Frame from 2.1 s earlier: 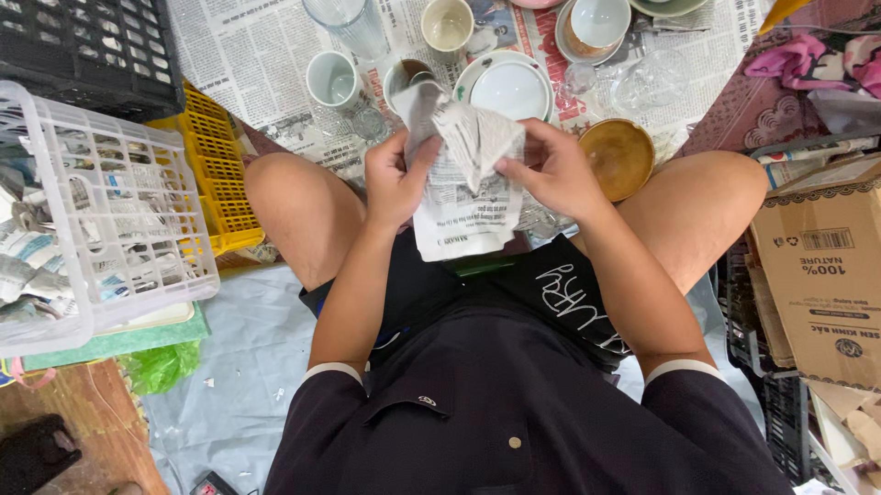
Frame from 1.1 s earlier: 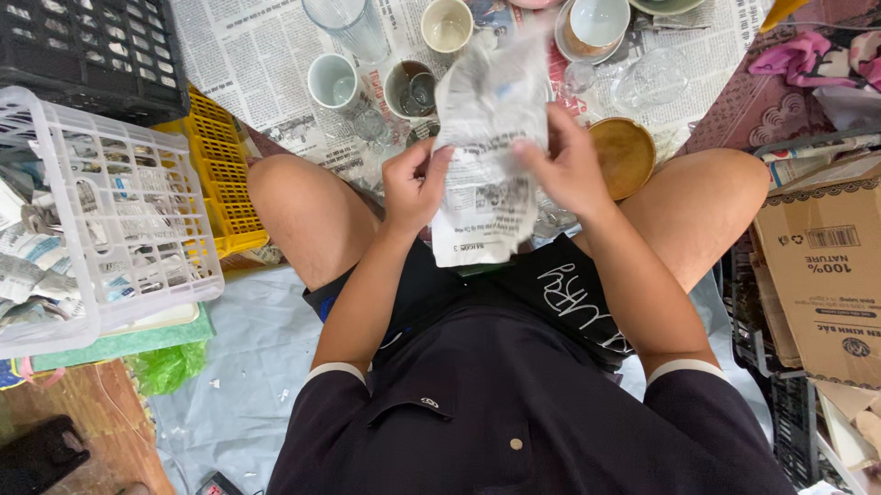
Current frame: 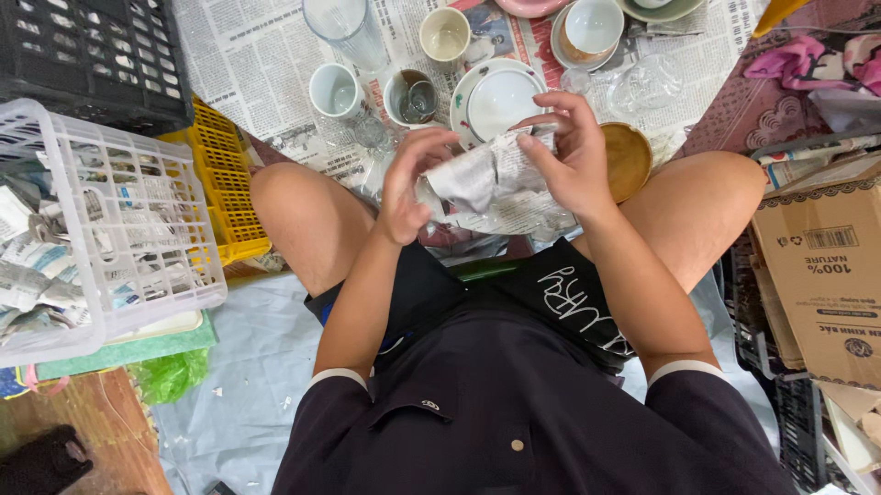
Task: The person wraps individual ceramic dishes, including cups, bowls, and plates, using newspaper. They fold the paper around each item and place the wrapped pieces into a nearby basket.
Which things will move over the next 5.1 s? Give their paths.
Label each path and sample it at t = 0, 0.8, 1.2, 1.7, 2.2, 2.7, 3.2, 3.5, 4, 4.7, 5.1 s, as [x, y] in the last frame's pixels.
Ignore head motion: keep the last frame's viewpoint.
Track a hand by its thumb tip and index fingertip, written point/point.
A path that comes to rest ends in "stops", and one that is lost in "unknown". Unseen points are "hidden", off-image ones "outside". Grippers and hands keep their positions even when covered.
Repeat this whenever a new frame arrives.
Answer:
black-and-white newspaper piece: [489, 176] [491, 175] [492, 184] [497, 208] [510, 192] [478, 154] [470, 154] [480, 170] [483, 170] [493, 199] [492, 190]
left hand: [444, 203]/[448, 150] [473, 180]/[470, 164] [466, 170]/[462, 151] [476, 180]/[471, 166] [455, 166]/[451, 165] [463, 166]/[464, 154] [444, 152]/[444, 140] [447, 179]/[447, 160] [440, 176]/[454, 172] [483, 180]/[483, 170] [480, 175]/[477, 170]
right hand: [522, 141]/[539, 101] [512, 149]/[519, 128] [519, 137]/[517, 132] [505, 170]/[501, 154] [540, 131]/[541, 125] [506, 159]/[515, 118] [511, 148]/[506, 131] [528, 160]/[514, 143] [542, 139]/[523, 139] [502, 165]/[515, 131] [499, 172]/[503, 159]

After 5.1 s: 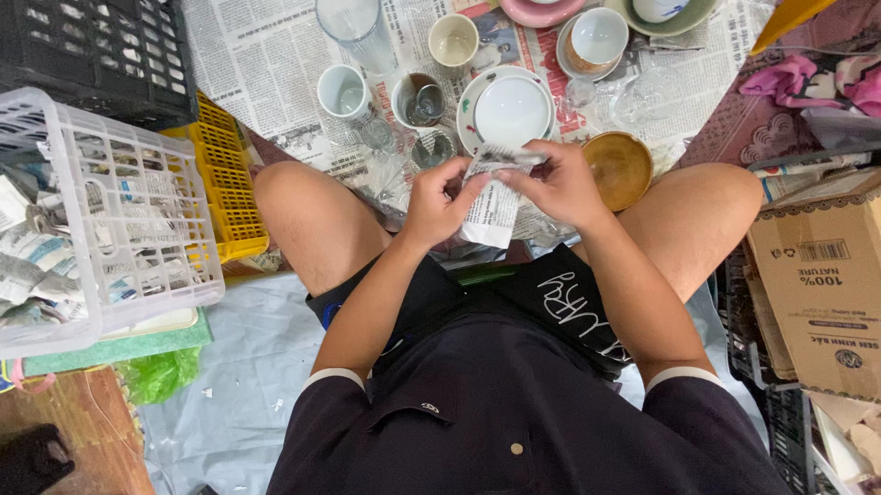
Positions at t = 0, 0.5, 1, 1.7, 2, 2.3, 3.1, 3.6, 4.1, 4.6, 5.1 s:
black-and-white newspaper piece: [496, 195] [503, 185] [493, 178] [481, 186] [487, 166] [491, 170] [483, 170] [484, 162] [489, 155] [483, 162] [494, 156]
left hand: [484, 180]/[481, 174] [490, 181]/[487, 177] [475, 174]/[478, 157] [454, 178]/[471, 181] [469, 166]/[467, 149] [472, 173]/[472, 156] [455, 176]/[471, 171] [450, 172]/[470, 158] [466, 158]/[467, 134] [476, 166]/[477, 157] [476, 164]/[473, 155]
right hand: [503, 177]/[507, 165] [513, 155]/[511, 141] [509, 169]/[509, 152] [506, 179]/[500, 168] [503, 165]/[517, 150] [499, 164]/[508, 133] [502, 174]/[492, 152] [503, 166]/[493, 144] [494, 167]/[492, 138] [496, 168]/[488, 160] [492, 172]/[496, 150]

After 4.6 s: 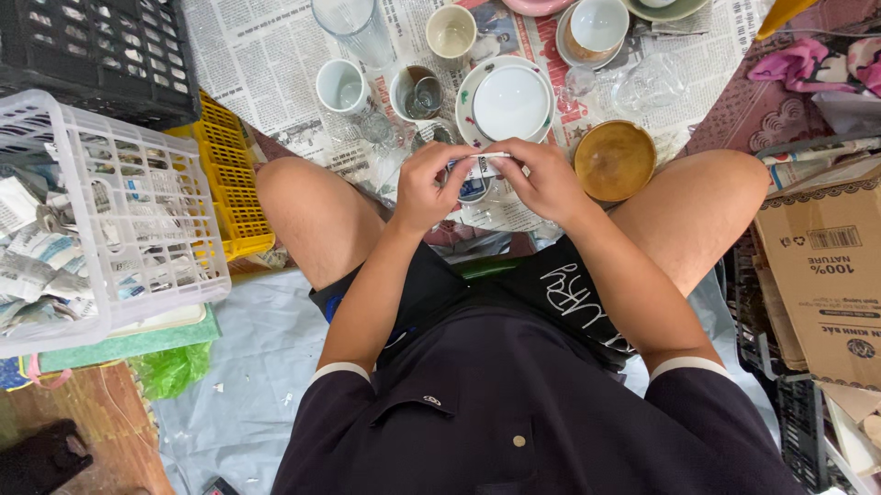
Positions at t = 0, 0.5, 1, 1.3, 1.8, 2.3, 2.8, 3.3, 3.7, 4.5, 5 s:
black-and-white newspaper piece: [480, 157] [492, 150] [495, 176] [495, 178] [492, 173] [450, 149] outside hidden hidden hidden hidden
left hand: [473, 161]/[473, 151] [473, 158]/[470, 150] [493, 187]/[489, 178] [496, 190]/[492, 186] [491, 186]/[490, 192] [435, 172]/[449, 173] outside [126, 143]/[122, 138] outside outside outside
right hand: [494, 163]/[486, 154] [489, 166]/[493, 144] [505, 155]/[503, 152] [508, 162]/[500, 156] [509, 153]/[497, 150] [494, 194]/[490, 139] [398, 255]/[368, 214] [398, 239]/[366, 216] [422, 207]/[390, 156] [434, 174]/[415, 130] [436, 193]/[414, 149]

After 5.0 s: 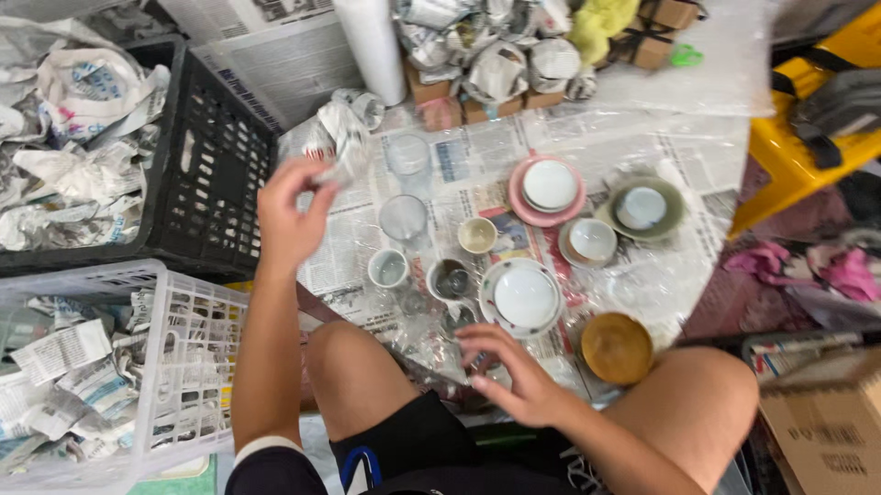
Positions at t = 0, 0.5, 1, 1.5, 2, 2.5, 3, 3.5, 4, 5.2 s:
newspaper sheet with blue print: [335, 138] [561, 364] [530, 380] [539, 366] [531, 395] [530, 399] [528, 390] [534, 371] [549, 348] [560, 366]
left hand: [337, 188]/[331, 169] [528, 413]/[544, 390] [517, 430]/[526, 383] [506, 407]/[511, 402] [515, 421]/[528, 379] [522, 434]/[535, 391] [526, 433]/[534, 382] [532, 429]/[507, 396] [527, 384]/[503, 369] [514, 377]/[510, 371]
right hand: [478, 380]/[464, 342] [578, 408]/[558, 325] [520, 415]/[534, 336] [536, 389]/[570, 332] [531, 416]/[543, 339] [545, 428]/[541, 341] [543, 429]/[540, 352] [550, 411]/[552, 333] [550, 379]/[587, 315] [589, 379]/[561, 325]

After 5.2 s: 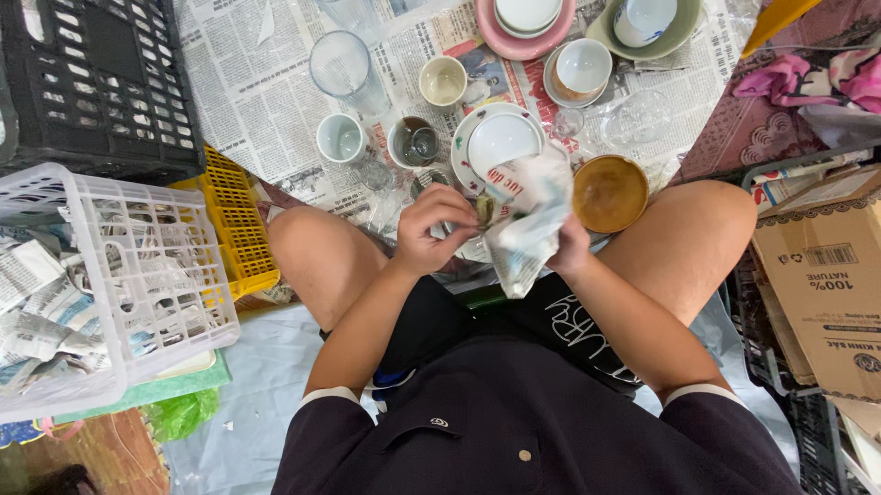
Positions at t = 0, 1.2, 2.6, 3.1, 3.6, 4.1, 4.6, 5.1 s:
newspaper sheet with blue print: [527, 213] [521, 225] [501, 250] [473, 270] [434, 203] [465, 199] [493, 217] [488, 202]
white cup with teal bottom: hidden [488, 231] [319, 134] [327, 129] stops
left hand: [477, 228]/[470, 222] [466, 245]/[476, 238] [324, 169]/[318, 152] [442, 254]/[491, 200] [432, 203]/[417, 187] [469, 236]/[453, 193] [427, 213]/[446, 182] [449, 209]/[449, 176]
right hand: [557, 219]/[529, 171] [546, 197]/[526, 179] [538, 206]/[511, 203] [503, 220]/[481, 219] [501, 292]/[502, 174] [464, 303]/[516, 195] [525, 201]/[542, 171] [588, 148]/[578, 156]

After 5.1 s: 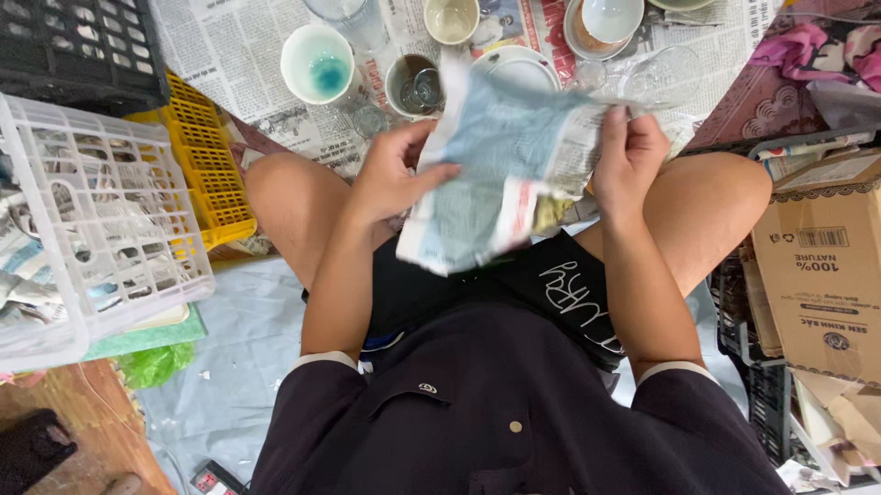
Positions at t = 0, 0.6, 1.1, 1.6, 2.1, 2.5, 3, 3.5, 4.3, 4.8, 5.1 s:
newspaper sheet with blue print: [496, 165] [496, 211] [502, 183] [482, 170] [455, 162] [475, 175] [508, 194] [508, 186] [496, 169] [492, 173] [499, 171]
left hand: [453, 171]/[456, 134] [446, 143]/[436, 124] [470, 156]/[471, 144] [423, 130]/[418, 134] [423, 141]/[411, 127] [426, 143]/[429, 136] [415, 166]/[443, 153] [424, 156]/[436, 160] [420, 143]/[412, 155] [409, 152]/[405, 148] [434, 142]/[392, 88]
right hand: [610, 111]/[597, 119] [574, 144]/[569, 141] [596, 135]/[590, 131] [549, 160]/[542, 139] [518, 184]/[525, 137] [537, 172]/[549, 131] [564, 150]/[567, 139] [586, 139]/[586, 160] [580, 161]/[559, 163] [568, 168]/[562, 154] [570, 146]/[620, 101]

